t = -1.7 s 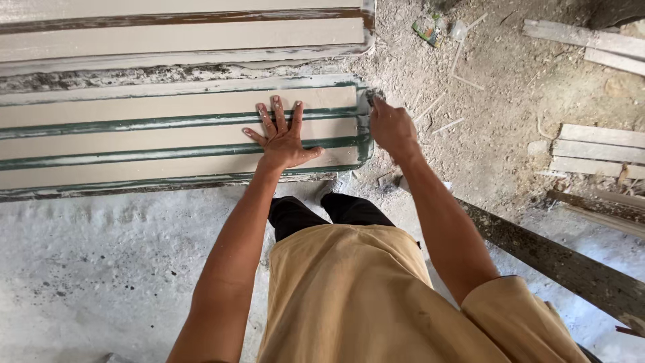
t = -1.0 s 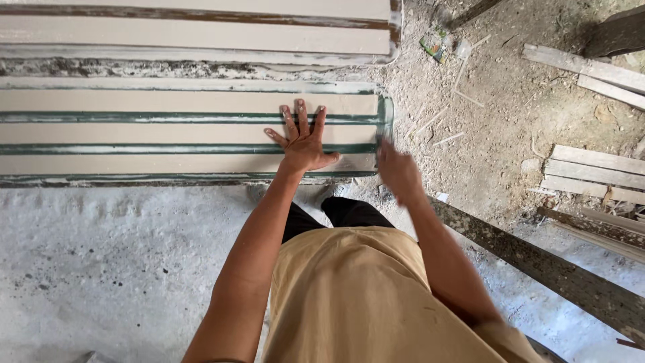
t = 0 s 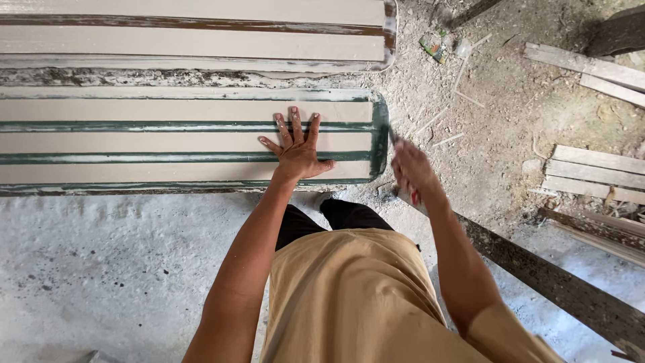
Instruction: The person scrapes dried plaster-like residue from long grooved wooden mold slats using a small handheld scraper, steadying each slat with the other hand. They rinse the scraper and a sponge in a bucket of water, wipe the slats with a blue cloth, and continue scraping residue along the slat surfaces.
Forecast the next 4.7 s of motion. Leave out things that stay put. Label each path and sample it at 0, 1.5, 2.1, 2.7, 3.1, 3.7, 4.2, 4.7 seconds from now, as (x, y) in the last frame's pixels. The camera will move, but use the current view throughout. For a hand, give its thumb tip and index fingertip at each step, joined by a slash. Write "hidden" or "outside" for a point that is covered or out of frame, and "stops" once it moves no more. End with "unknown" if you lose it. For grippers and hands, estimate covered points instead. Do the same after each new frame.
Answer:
small scraper with red handle: (400, 156) (376, 172) (365, 181) (361, 162) (353, 140) (356, 113) (391, 157) (359, 180)
left hand: (335, 166)/(316, 115) (328, 169)/(311, 115) (325, 170)/(306, 116) (317, 169)/(298, 117) (310, 169)/(290, 116) (306, 170)/(287, 116) (305, 172)/(285, 118) (301, 173)/(282, 121)
right hand: (399, 139)/(390, 151) (373, 179)/(378, 166) (358, 192)/(364, 177) (355, 178)/(361, 158) (351, 156)/(358, 135) (358, 129)/(358, 122) (376, 139)/(373, 132) (364, 155)/(357, 157)

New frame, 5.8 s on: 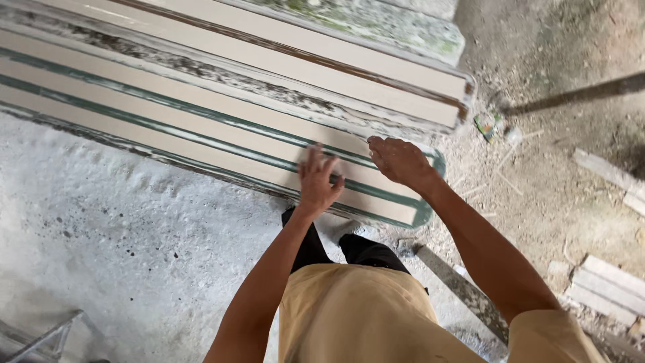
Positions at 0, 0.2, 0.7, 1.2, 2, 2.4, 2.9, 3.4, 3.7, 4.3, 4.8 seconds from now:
small scraper with red handle: (374, 142) (325, 110) (234, 59) (337, 90) (533, 133) (494, 85) (441, 28) (423, 41) (534, 99) (554, 82) (479, 141)
left hand: (345, 177)/(334, 152) (314, 165)/(285, 133) (328, 175)/(304, 135) (323, 167)/(296, 128) (329, 149)/(288, 121) (333, 162)/(290, 129) (332, 170)/(287, 139) (334, 167)/(289, 138) (336, 165)/(295, 136) (334, 155)/(291, 129) (330, 160)/(288, 130)
right hand: (371, 154)/(370, 142) (324, 123)/(328, 118) (243, 63)/(251, 62) (348, 92)/(348, 89) (533, 144)/(539, 144) (490, 69)/(485, 77) (439, 24)/(434, 29) (429, 38)/(423, 43) (507, 105)/(508, 109) (527, 90)/(513, 100) (481, 131)/(469, 130)

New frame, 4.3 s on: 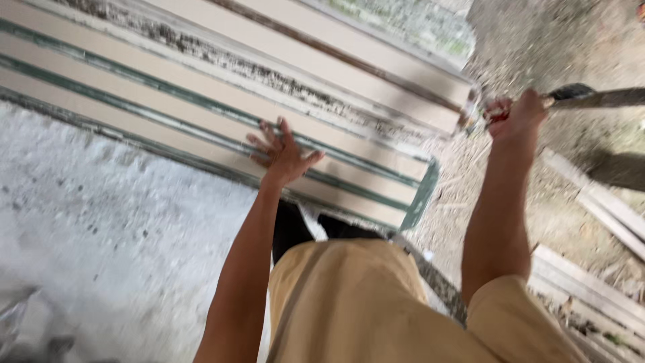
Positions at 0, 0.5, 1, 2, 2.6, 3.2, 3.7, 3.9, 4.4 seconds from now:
small scraper with red handle: (544, 102) (465, 149) (493, 122) (358, 90) (509, 147) (470, 61) (438, 10) (507, 25) (489, 60)
left hand: (325, 157)/(280, 122) (320, 160)/(276, 123) (325, 155)/(280, 121) (345, 142)/(304, 110) (335, 145)/(290, 110) (318, 160)/(274, 127) (313, 163)/(270, 134) (316, 165)/(272, 135) (320, 163)/(276, 133)
right hand: (519, 106)/(502, 113) (469, 139)/(457, 137) (474, 116)/(467, 120) (382, 89)/(385, 90) (528, 153)/(510, 143) (477, 47)/(469, 53) outside (500, 19)/(496, 33) (485, 51)/(482, 57)

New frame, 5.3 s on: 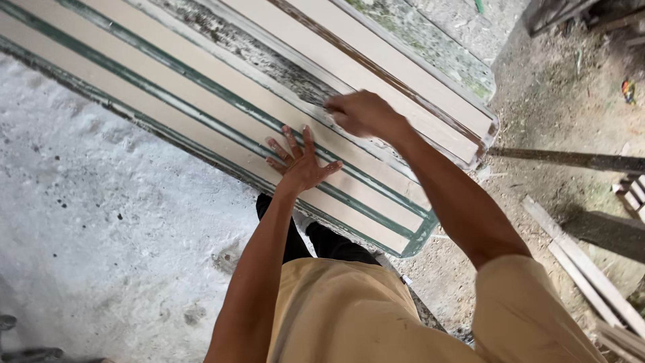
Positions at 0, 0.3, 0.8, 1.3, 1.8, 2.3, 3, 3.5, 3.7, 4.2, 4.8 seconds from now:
small scraper with red handle: (329, 105) (338, 90) (473, 168) (365, 109) (474, 186) (511, 155) (485, 67) (506, 107) (487, 124) (496, 120) (507, 140)
left hand: (343, 166)/(305, 128) (353, 157)/(318, 120) (355, 156)/(319, 115) (352, 155)/(315, 116) (351, 159)/(314, 119) (333, 171)/(293, 130) (318, 178)/(278, 141) stops
right hand: (340, 117)/(333, 109) (358, 102)/(352, 98) (482, 177)/(484, 180) (378, 118)/(379, 121) (493, 191)/(475, 182) (517, 132)/(510, 135) (509, 30)/(490, 47) (499, 100)/(494, 102) (487, 111)/(482, 114) (491, 108)/(487, 111) (498, 137)/(494, 148)

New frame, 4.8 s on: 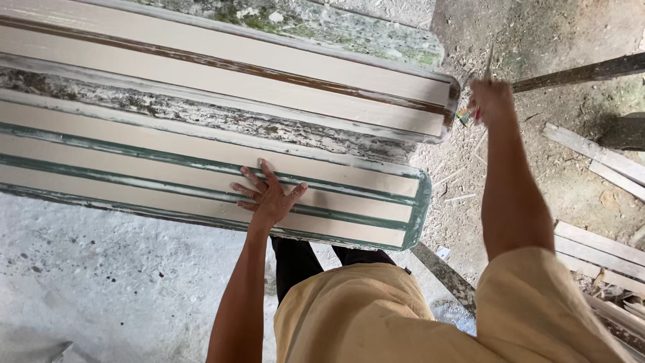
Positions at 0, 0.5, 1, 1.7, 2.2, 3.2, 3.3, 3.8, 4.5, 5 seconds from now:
small scraper with red handle: (485, 81) (482, 152) (427, 151) (459, 229) (436, 253) (418, 158) (414, 154) (415, 155) (422, 159) (413, 152)
left hand: (307, 187)/(261, 163) (308, 181)/(259, 155) (311, 172)/(263, 144) (305, 172)/(256, 143) (295, 174)/(246, 146) (311, 171)/(260, 143) (313, 172)/(261, 142) (315, 177)/(262, 141) (318, 177)/(265, 140) (319, 174)/(266, 137)
right hand: (474, 82)/(475, 93) (472, 149)/(475, 145) (436, 164)/(446, 167) (462, 218)/(449, 208) (435, 232)/(430, 232) (431, 167)/(425, 154) (427, 166)/(418, 152) (420, 161)/(411, 146) (430, 168)/(421, 152) (424, 160)/(415, 145)

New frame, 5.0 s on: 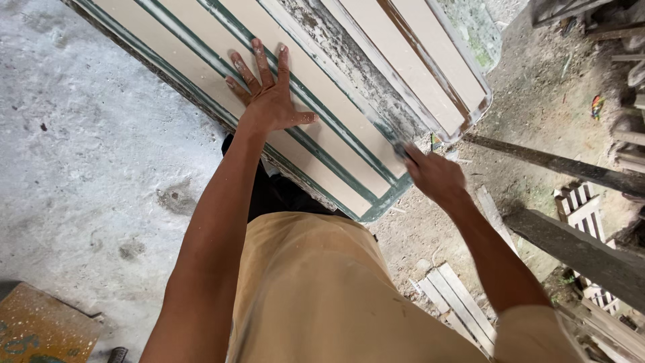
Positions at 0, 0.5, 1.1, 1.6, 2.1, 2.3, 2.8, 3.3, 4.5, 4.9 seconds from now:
small scraper with red handle: (403, 151) (405, 155) (363, 107) (353, 86) (364, 101) (329, 64) (303, 41) (322, 49) (286, 3) (342, 70)
left hand: (315, 121)/(282, 49) (317, 119)/(284, 47) (317, 120)/(285, 48) (318, 122)/(289, 47) (318, 124)/(292, 50) (319, 124)/(292, 48) (321, 126)/(296, 53) (325, 126)/(296, 52) stops
right hand: (410, 163)/(408, 146) (410, 166)/(410, 150) (372, 123)/(374, 112) (360, 98)/(362, 88) (370, 110)/(372, 98) (342, 77)/(341, 64) (315, 57)/(315, 42) (325, 56)/(328, 43) (287, 11)/outside (339, 74)/(343, 59)

